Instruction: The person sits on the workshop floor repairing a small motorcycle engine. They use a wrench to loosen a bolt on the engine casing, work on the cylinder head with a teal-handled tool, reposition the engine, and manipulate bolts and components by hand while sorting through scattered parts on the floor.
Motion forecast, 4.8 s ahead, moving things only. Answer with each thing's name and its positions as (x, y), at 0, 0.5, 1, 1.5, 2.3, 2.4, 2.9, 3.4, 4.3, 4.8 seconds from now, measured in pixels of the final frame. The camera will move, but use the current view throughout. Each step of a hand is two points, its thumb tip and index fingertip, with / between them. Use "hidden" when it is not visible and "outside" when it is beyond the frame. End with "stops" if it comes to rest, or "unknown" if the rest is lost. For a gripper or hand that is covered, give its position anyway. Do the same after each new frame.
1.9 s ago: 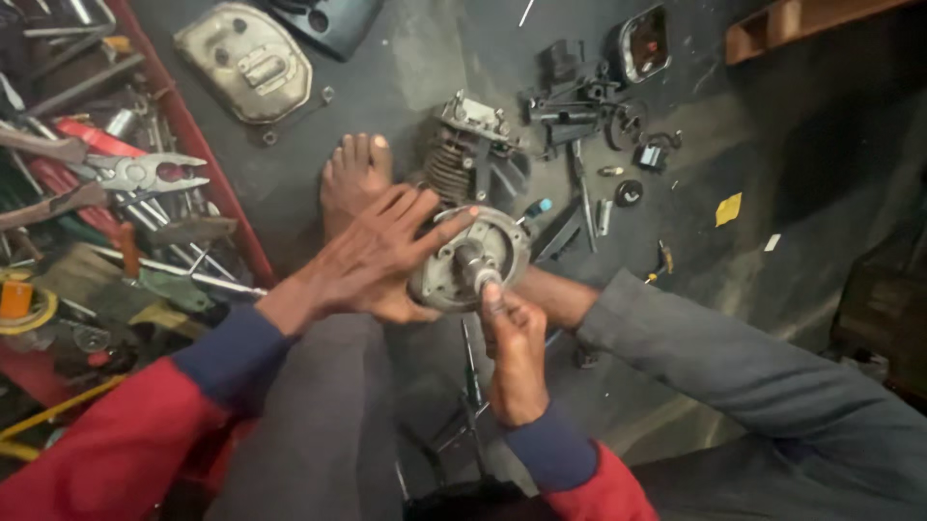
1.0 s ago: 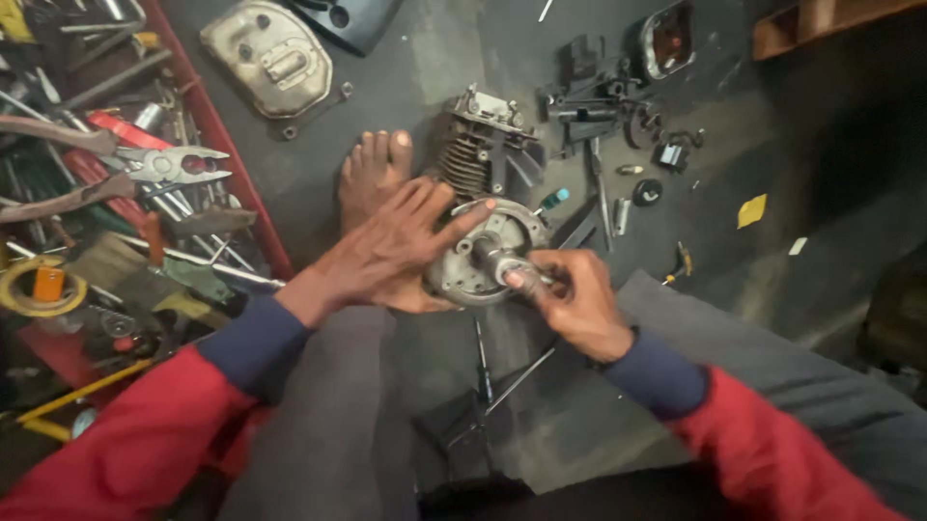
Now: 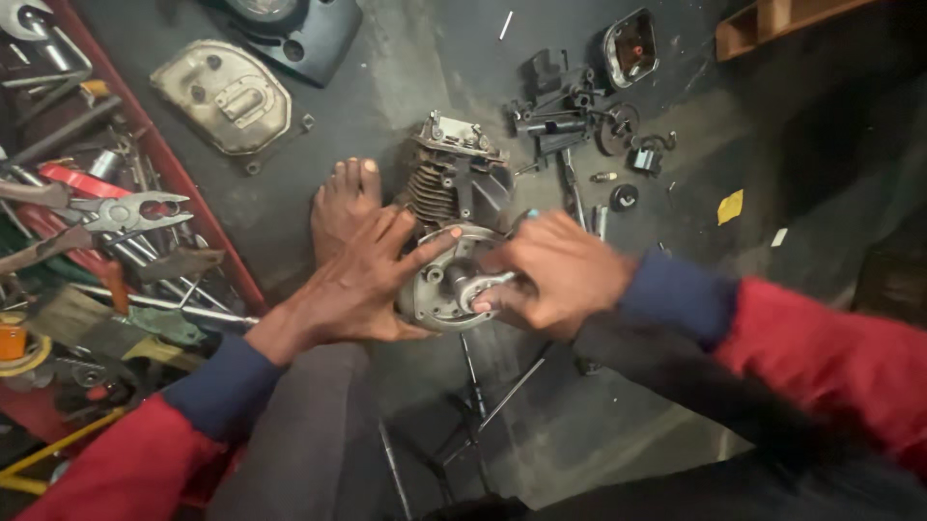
chrome ratchet wrench with socket: (484, 287) (625, 334) (635, 309) (579, 273) (605, 163) (686, 160) (815, 146) (671, 123) (633, 57) (670, 11)
teal T-handle wrench: (530, 214) (530, 214) (530, 214) (530, 214) (530, 214) (530, 214) hidden hidden (350, 83) (333, 107)
left hand: (426, 334)/(458, 232) (559, 355)/(591, 280) (568, 326)/(600, 257) (511, 292)/(541, 217) (515, 238)/(543, 138) (542, 250)/(564, 149) (619, 206)/(633, 172) (642, 146)/(657, 123) (392, 58)/(379, 31) (387, 67)/(377, 40)
right hand: (480, 313)/(482, 268) (603, 338)/(601, 316) (603, 311)/(607, 297) (548, 283)/(552, 277) (577, 218)/(567, 173) (640, 210)/(638, 177) (768, 175)/(770, 151) (628, 147)/(634, 133) (606, 88)/(611, 70) (609, 74)/(603, 57)

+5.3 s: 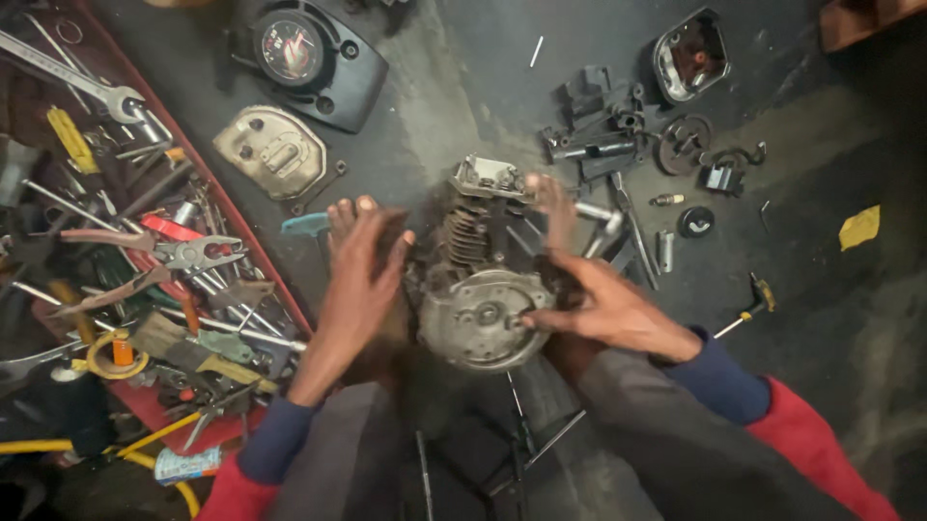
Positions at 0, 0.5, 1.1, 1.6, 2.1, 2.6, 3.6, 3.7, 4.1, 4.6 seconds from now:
small metal engine block: (484, 266) (523, 271) (476, 245) (472, 245) (489, 267) (533, 267) (556, 302) stops
beige metal muffler: (271, 152) (271, 152) (271, 152) (271, 152) (271, 152) (271, 152) (271, 152) (271, 152) (342, 197) (529, 300)
left hand: (411, 234)/(402, 210) (465, 301)/(442, 273) (441, 302)/(363, 236) (451, 308)/(386, 243) (457, 323)/(421, 269) (478, 317)/(443, 263) (382, 244)/(312, 189) (365, 232)/(290, 153) (372, 236)/(301, 133) (491, 333)/(514, 219)
right hand: (530, 319)/(537, 257) (591, 307)/(595, 267) (568, 263)/(572, 224) (554, 245)/(536, 196) (568, 274)/(549, 226) (635, 257)/(629, 234) (625, 303)/(616, 291) (626, 303)/(616, 290) (632, 296)/(625, 280) (635, 284)/(628, 260)

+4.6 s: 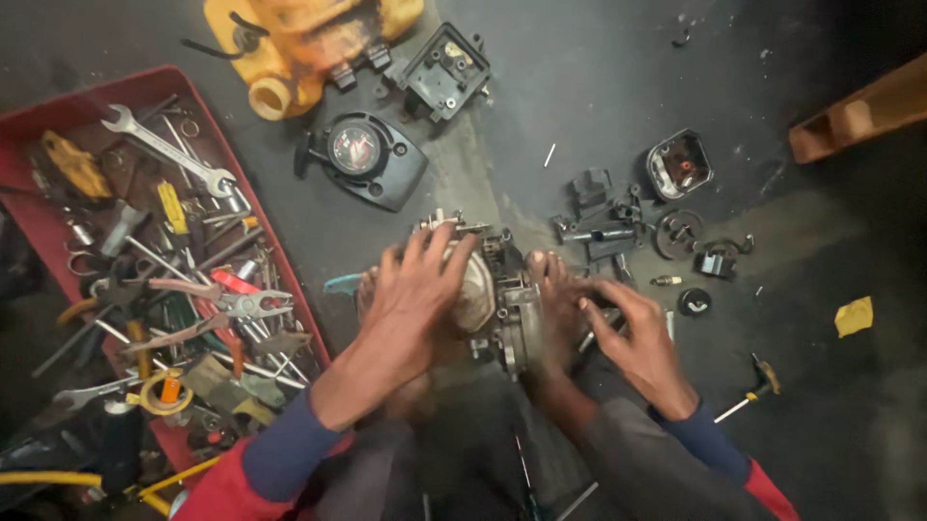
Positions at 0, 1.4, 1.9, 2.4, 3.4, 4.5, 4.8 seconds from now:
beige metal muffler: (463, 287) (482, 286) (503, 304) (515, 324) (510, 342) stops
left hand: (448, 339)/(468, 233) (467, 303)/(453, 242) (480, 364)/(464, 278) (503, 378)/(475, 303) (505, 393)/(480, 342) (500, 379)/(493, 365) (502, 382)/(496, 358)
right hand: (586, 306)/(581, 285) (481, 294)/(480, 256) (500, 315)/(501, 278) (525, 339)/(517, 318) (533, 400)/(526, 361) (507, 368)/(515, 346) (527, 367)/(527, 352)

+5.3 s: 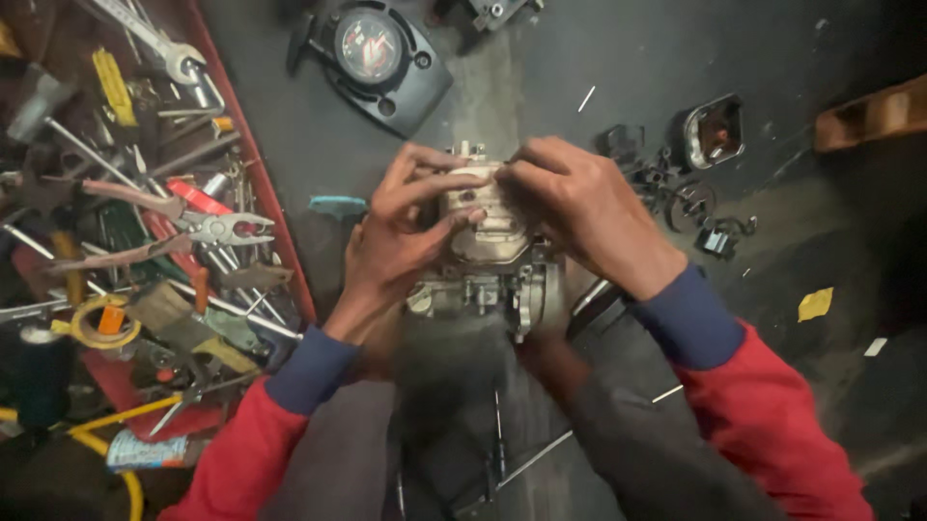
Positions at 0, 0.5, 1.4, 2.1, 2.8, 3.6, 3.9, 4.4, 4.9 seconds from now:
teal T-handle wrench: (338, 205) (338, 205) (338, 205) (338, 205) (350, 176) (532, 129) (522, 138) (508, 166) (499, 166)
beige metal muffler: (487, 214) (489, 211) (496, 204) (495, 201) (495, 196) (500, 207) stops
left hand: (480, 215)/(476, 180) (474, 208)/(475, 187) (466, 221)/(464, 151) (418, 190)/(409, 134) (348, 193)/(352, 162) (515, 162)/(488, 103) (509, 175)/(509, 147) (495, 183)/(501, 154) (488, 200)/(494, 167)
right hand: (523, 206)/(511, 176) (512, 199)/(515, 174) (514, 204)/(478, 177) (505, 201)/(481, 173) (500, 185)/(477, 153) (542, 150)/(537, 88) (556, 165)/(541, 104) (548, 191)/(527, 135) (513, 225)/(568, 198)

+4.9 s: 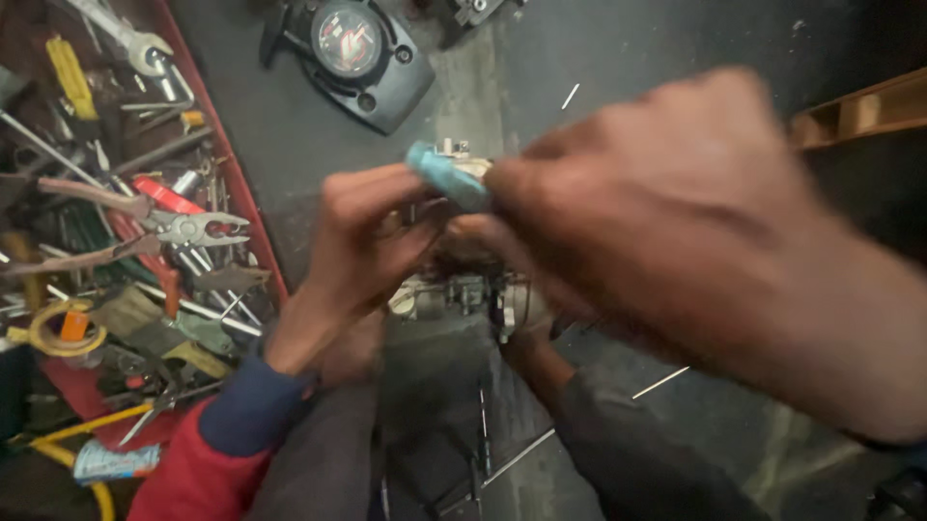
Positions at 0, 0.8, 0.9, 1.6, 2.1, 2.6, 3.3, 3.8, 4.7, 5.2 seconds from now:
teal T-handle wrench: (463, 185) (469, 221) (477, 227) (462, 227) (433, 186) (445, 176) (458, 172) (468, 160) (467, 192) (489, 201)
left hand: (456, 216)/(461, 182) (459, 218)/(459, 183) (462, 217)/(464, 195) (445, 216)/(456, 191) (435, 220)/(457, 188) (445, 216)/(466, 180) (452, 216)/(468, 181) (431, 236)/(466, 191) (447, 227)/(478, 188) (458, 220)/(481, 194)
right hand: (477, 252)/(536, 221) (424, 244)/(419, 150) (440, 252)/(454, 177) (514, 206)/(516, 158) (554, 248)/(505, 173) (572, 247)/(509, 152) (496, 217)/(494, 135) (539, 261)/(454, 173) (591, 234)/(603, 209) (531, 242)/(545, 199)

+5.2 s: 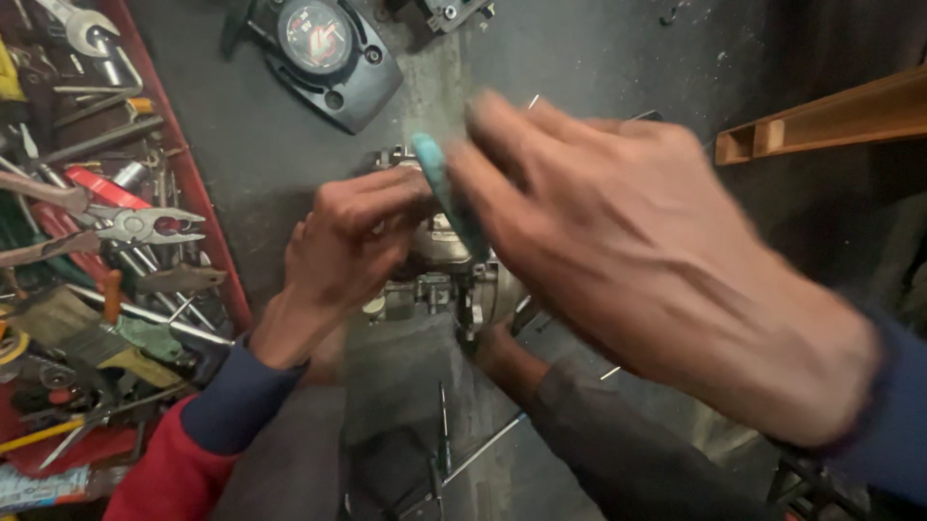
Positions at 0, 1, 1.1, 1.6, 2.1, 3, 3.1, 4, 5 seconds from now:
teal T-handle wrench: (448, 192) (427, 157) (422, 186) (459, 234) (446, 172) (435, 180) (442, 175) (443, 192) (435, 186)
left hand: (414, 215)/(436, 191) (413, 226)/(418, 202) (410, 225)/(410, 208) (403, 236)/(432, 200) (419, 222)/(440, 193) (414, 228)/(430, 201) (402, 235)/(433, 197) (415, 223)/(435, 195) (402, 230)/(426, 205)
right hand: (484, 232)/(496, 194) (439, 212)/(442, 168) (446, 217)/(449, 168) (516, 241)/(510, 209) (522, 230)/(507, 179) (523, 249)/(520, 208) (537, 243)/(530, 202) (492, 244)/(515, 206) (427, 225)/(500, 213)

